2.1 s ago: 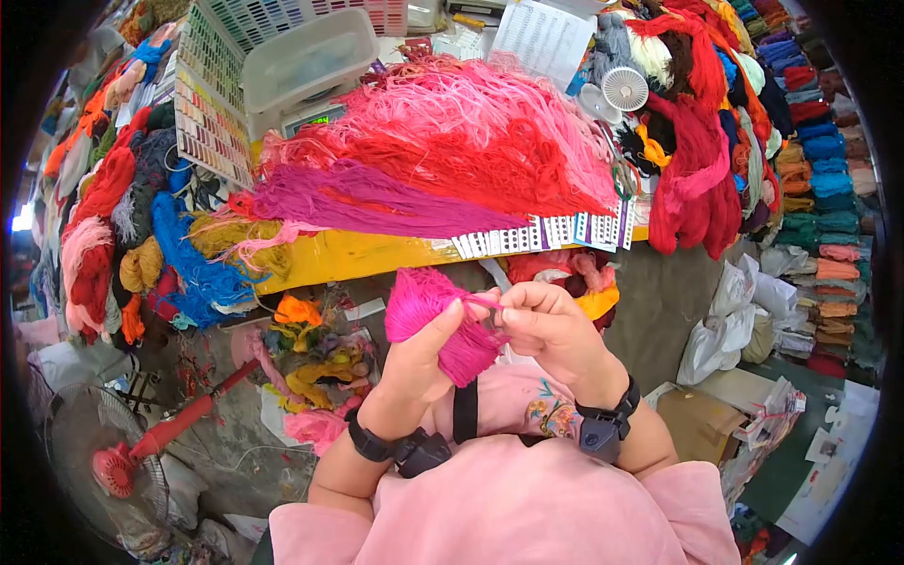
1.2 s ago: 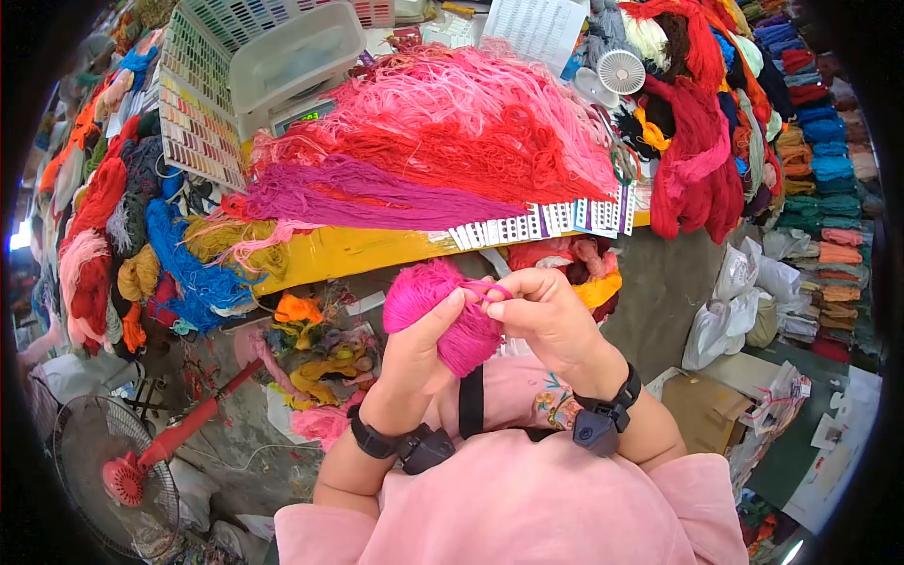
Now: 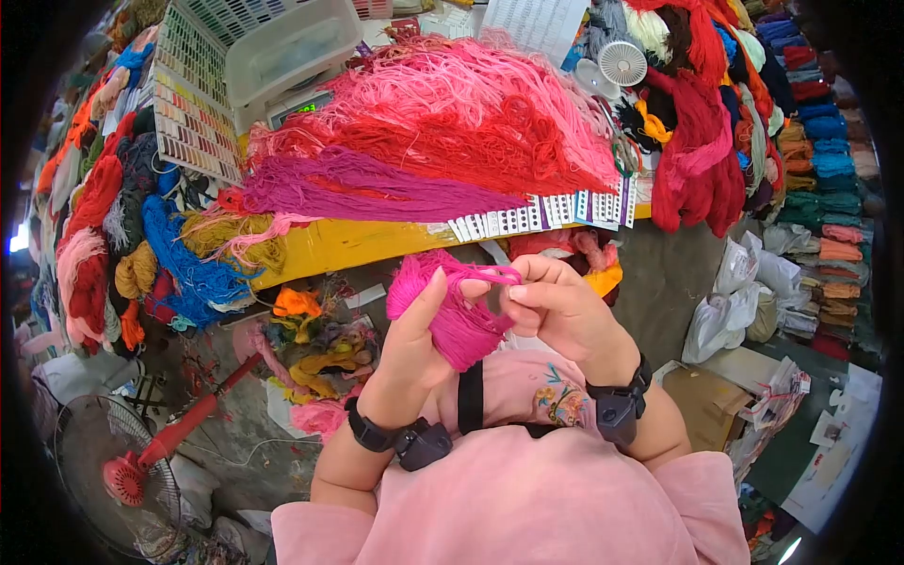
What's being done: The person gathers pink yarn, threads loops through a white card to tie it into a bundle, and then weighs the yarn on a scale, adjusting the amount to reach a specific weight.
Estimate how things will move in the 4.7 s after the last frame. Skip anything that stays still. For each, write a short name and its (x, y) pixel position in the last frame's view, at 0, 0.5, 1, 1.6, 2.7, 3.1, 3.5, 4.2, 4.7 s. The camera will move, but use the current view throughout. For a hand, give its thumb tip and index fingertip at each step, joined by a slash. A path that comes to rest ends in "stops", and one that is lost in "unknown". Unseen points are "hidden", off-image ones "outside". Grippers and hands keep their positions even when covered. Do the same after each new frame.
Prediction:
magenta yarn bundle: (445, 304) (451, 300) (493, 270) (318, 294) (520, 205) (519, 199) (524, 206) (443, 205) (467, 258)
magenta yarn strands: (490, 274) (509, 283) (566, 289) (632, 190) (605, 179) (601, 184) (594, 188) (498, 179) hidden
left hand: (433, 272)/(474, 275) (425, 269)/(490, 262) (523, 264)/(529, 282) (266, 283)/(274, 276) (545, 205)/(546, 209) (538, 200)/(538, 204) (548, 211)/(547, 212) (409, 165)/(423, 165) (471, 244)/(496, 230)
right hand: (518, 281)/(512, 286) (485, 302)/(472, 293) (578, 302)/(573, 303) (730, 182)/(732, 186) (559, 212)/(555, 199) (557, 213)/(555, 199) (558, 203)/(559, 192) (546, 213)/(549, 197) (492, 270)/(484, 271)

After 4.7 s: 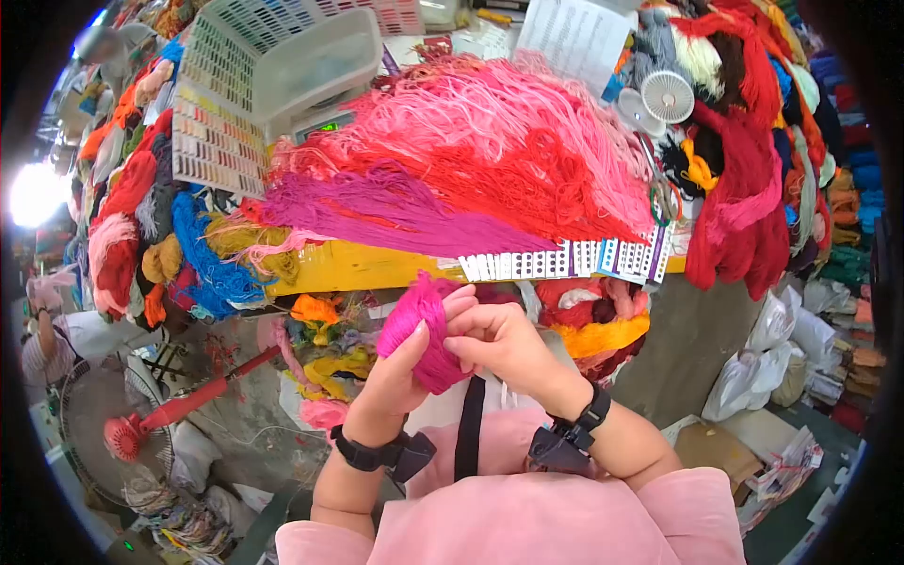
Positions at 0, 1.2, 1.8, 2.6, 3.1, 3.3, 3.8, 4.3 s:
magenta yarn bundle: (424, 328) (345, 373) (327, 377) (338, 390) (335, 385) (335, 383) (339, 373) (345, 351)
magenta yarn strands: hidden hidden hidden (376, 364) (376, 368) (376, 357) (384, 347) (406, 338)
left hand: (421, 318)/(464, 299) (375, 373)/(403, 359) (352, 365)/(376, 355) (327, 362)/(375, 353) (324, 361)/(373, 357) (322, 355)/(373, 354) (328, 351)/(382, 338) (373, 361)/(386, 335)
right hand: (451, 342)/(443, 340) (398, 390)/(392, 391) (376, 391)/(366, 379) (375, 387)/(369, 384) (382, 388)/(377, 387) (379, 380)/(367, 374) (366, 381)/(364, 378) (389, 364)/(376, 349)

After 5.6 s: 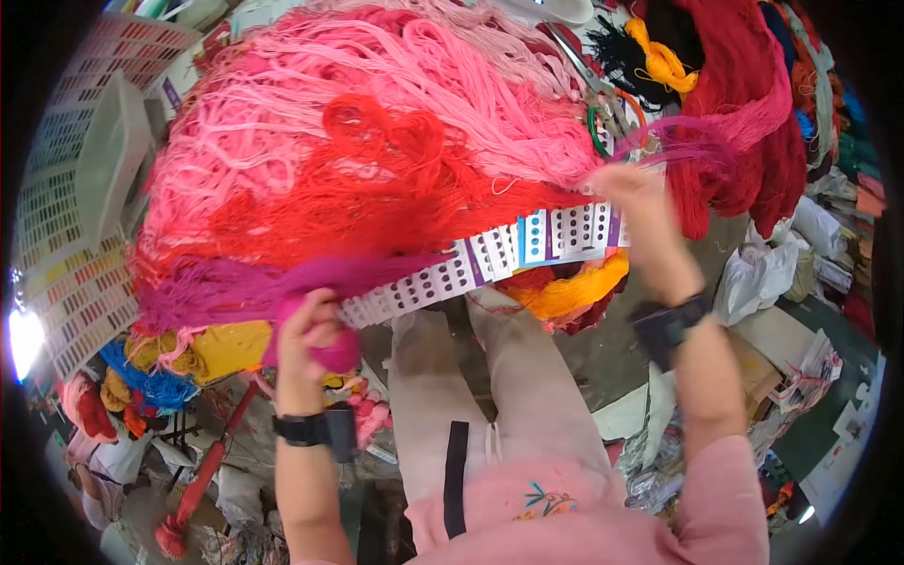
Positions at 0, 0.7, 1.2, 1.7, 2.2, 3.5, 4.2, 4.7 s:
magenta yarn bundle: (314, 332) (421, 270) (413, 270) (424, 269) (243, 347) (225, 558) (212, 555) (213, 557)
magenta yarn strands: (671, 147) (579, 182) (573, 189) (570, 196) (334, 279) hidden hidden hidden
left hand: (311, 298)/(328, 290) (467, 255)/(472, 259) (448, 256)/(447, 255) (475, 267)/(472, 265) (153, 315)/(167, 307) outside/(257, 559) (214, 556)/(223, 544) (203, 544)/(224, 547)
right hand: (601, 184)/(592, 183) (486, 280)/(486, 249) (491, 272)/(492, 244) (489, 258)/(487, 238) (470, 270)/(474, 240) outside outside outside

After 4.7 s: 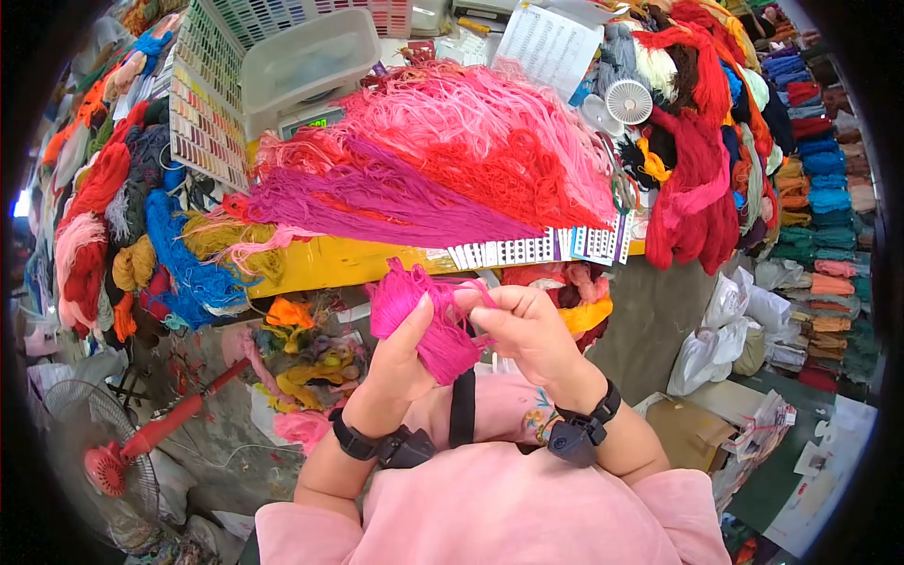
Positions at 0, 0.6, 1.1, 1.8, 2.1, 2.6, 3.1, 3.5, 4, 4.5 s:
magenta yarn bundle: (424, 316) (440, 326) (444, 331) (465, 330) (474, 326) (490, 302) (539, 257) (383, 293) (533, 238) (535, 234)
magenta yarn strands: (473, 288) (477, 286) (490, 305) (515, 308) (523, 303) (536, 292) (588, 291) (659, 248) (628, 209) (621, 213)
left hand: (425, 295)/(469, 287) (420, 302)/(469, 289) (435, 310)/(479, 289) (447, 303)/(499, 289) (451, 297)/(503, 284) (488, 300)/(510, 290) (513, 254)/(513, 269) (301, 270)/(308, 264) (568, 241)/(565, 243) (558, 237)/(558, 239)
right hand: (481, 311)/(465, 307) (499, 305)/(485, 300) (470, 333)/(464, 327) (497, 328)/(497, 331) (509, 322)/(506, 324) (536, 308)/(527, 298) (619, 294)/(615, 293) (739, 233)/(738, 235) (574, 234)/(576, 230) (569, 249)/(571, 233)

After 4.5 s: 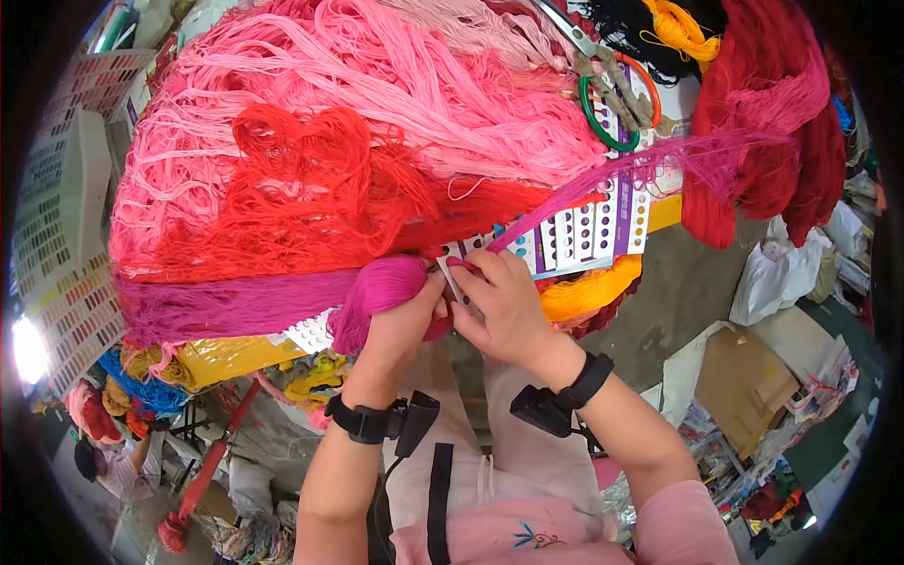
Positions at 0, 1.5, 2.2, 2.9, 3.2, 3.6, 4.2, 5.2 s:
magenta yarn bundle: (380, 294) (204, 377) (215, 562) outside outside outside (177, 564) outside
magenta yarn strands: (607, 172) (280, 294) hidden hidden hidden hidden hidden hidden
left hand: (443, 273)/(448, 275) (111, 351)/(116, 339) (195, 560)/(210, 542) outside outside outside outside (172, 561)/outside
right hand: (466, 303)/(464, 268) (441, 288)/(449, 252) outside outside outside outside outside outside

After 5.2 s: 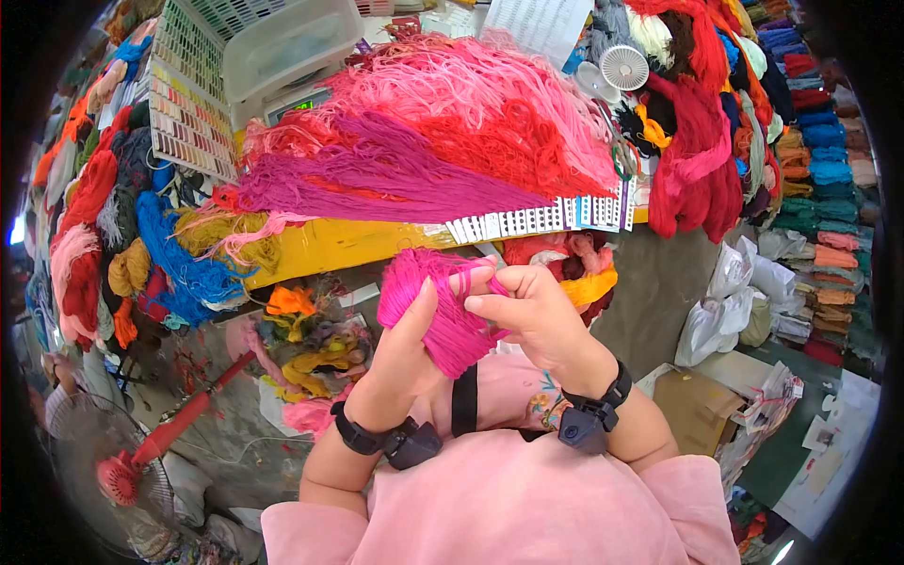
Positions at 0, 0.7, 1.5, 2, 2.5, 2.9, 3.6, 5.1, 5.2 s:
magenta yarn bundle: (438, 308) (463, 297) (366, 273) (532, 209) (547, 200) (545, 198) (503, 202) (482, 268) (487, 277)
magenta yarn strands: (487, 277) (516, 273) (670, 207) (625, 186) (621, 185) (617, 188) (537, 189) hidden hidden
left hand: (424, 277)/(484, 269) (475, 286)/(491, 278) (303, 250)/(312, 244) (568, 213)/(567, 216) (571, 203)/(569, 204) (563, 199)/(561, 200) (488, 166)/(493, 180) (485, 252)/(514, 234) (497, 269)/(519, 244)
right hand: (472, 301)/(461, 293) (514, 291)/(507, 287) (740, 187)/(740, 189) (582, 204)/(583, 198) (580, 212)/(580, 199) (579, 214)/(578, 200) (568, 210)/(573, 194) (529, 264)/(523, 265) (525, 272)/(519, 273)

